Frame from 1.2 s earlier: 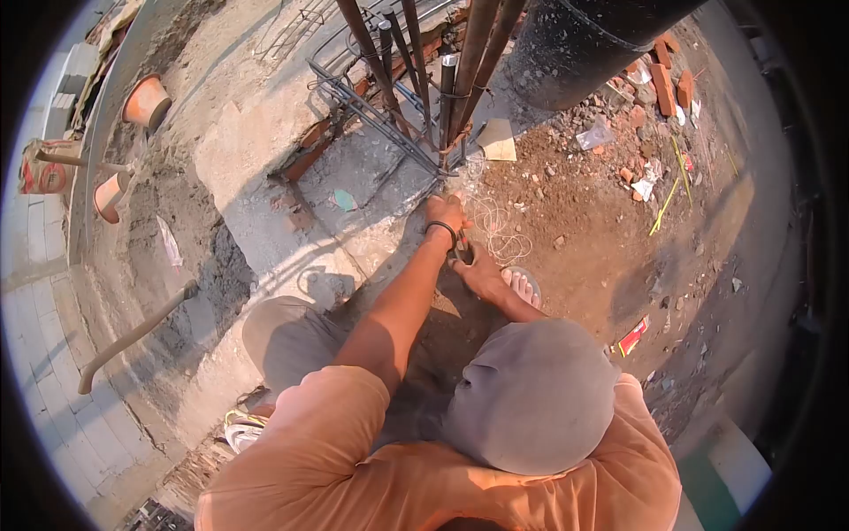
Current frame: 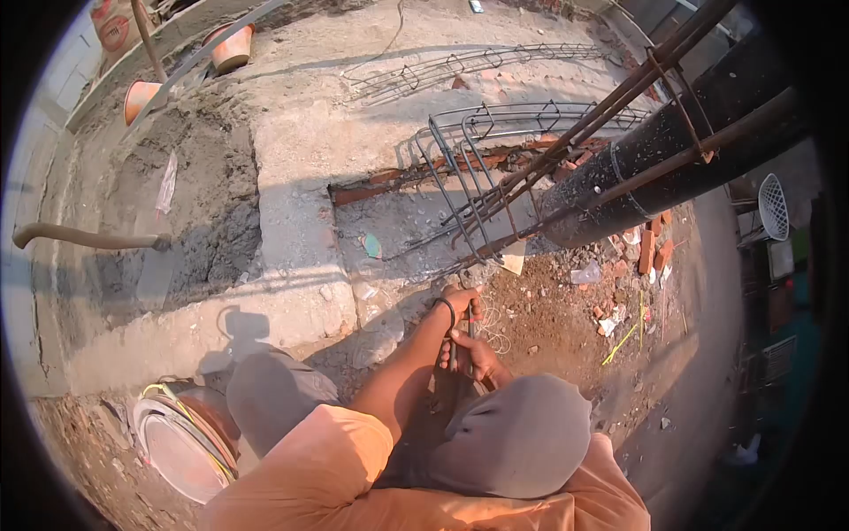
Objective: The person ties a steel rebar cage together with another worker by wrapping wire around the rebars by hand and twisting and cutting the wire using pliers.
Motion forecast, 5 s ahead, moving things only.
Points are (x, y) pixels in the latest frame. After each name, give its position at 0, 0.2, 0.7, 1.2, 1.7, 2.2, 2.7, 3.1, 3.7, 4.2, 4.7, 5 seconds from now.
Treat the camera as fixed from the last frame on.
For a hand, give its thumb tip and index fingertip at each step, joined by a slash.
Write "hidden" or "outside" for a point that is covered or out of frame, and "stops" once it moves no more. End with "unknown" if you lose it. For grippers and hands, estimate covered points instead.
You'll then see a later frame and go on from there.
metal pliers: (463, 342) (473, 328) (479, 325) (480, 330) (509, 308) (489, 323) (490, 322) (480, 309) (489, 300) (484, 319) stops
left hand: (483, 289)/(476, 296) (482, 286)/(476, 297) (483, 286)/(476, 290) (480, 293)/(469, 292) (496, 280)/(481, 291) (497, 283)/(486, 291) (490, 291)/(482, 295) (491, 281)/(485, 289) (490, 274)/(482, 282) (492, 286)/(481, 291) (494, 303)/(482, 306) (489, 292)/(470, 301)
right hand: (454, 332)/(445, 336) (453, 335)/(466, 314) (477, 337)/(490, 318) (478, 339)/(481, 324) (507, 319)/(494, 317) (483, 338)/(504, 308) (484, 337)/(484, 332) (481, 337)/(474, 331) (495, 333)/(510, 307) (480, 339)/(472, 334) (477, 346)/(467, 336) (471, 332)/(471, 331)

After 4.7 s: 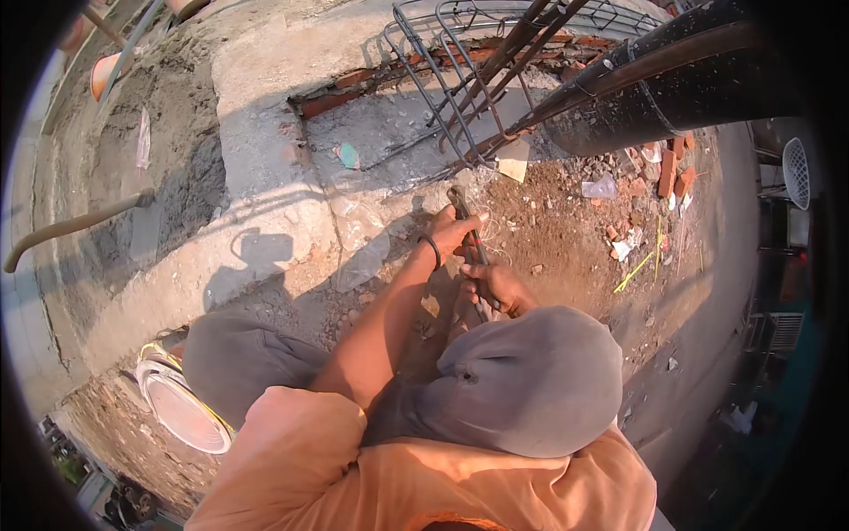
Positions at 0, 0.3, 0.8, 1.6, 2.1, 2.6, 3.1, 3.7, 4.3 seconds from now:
metal pliers: (471, 243) (471, 241) (460, 246) (498, 228) (498, 228) (498, 228) (498, 228) hidden hidden
left hand: (486, 215)/(474, 218) (481, 202)/(461, 213) (476, 197)/(458, 213) (369, 115)/(369, 123) (230, 124)/(221, 119) (246, 157)/(225, 143) (245, 283)/(251, 282) unknown
right hand: (466, 267)/(456, 254) (458, 251)/(458, 250) (447, 247)/(442, 247) (490, 252)/(499, 237) (485, 225)/(462, 227) (395, 161)/(399, 145) (510, 335)/(502, 300) (479, 450)/(472, 401) (320, 154)/(327, 165)

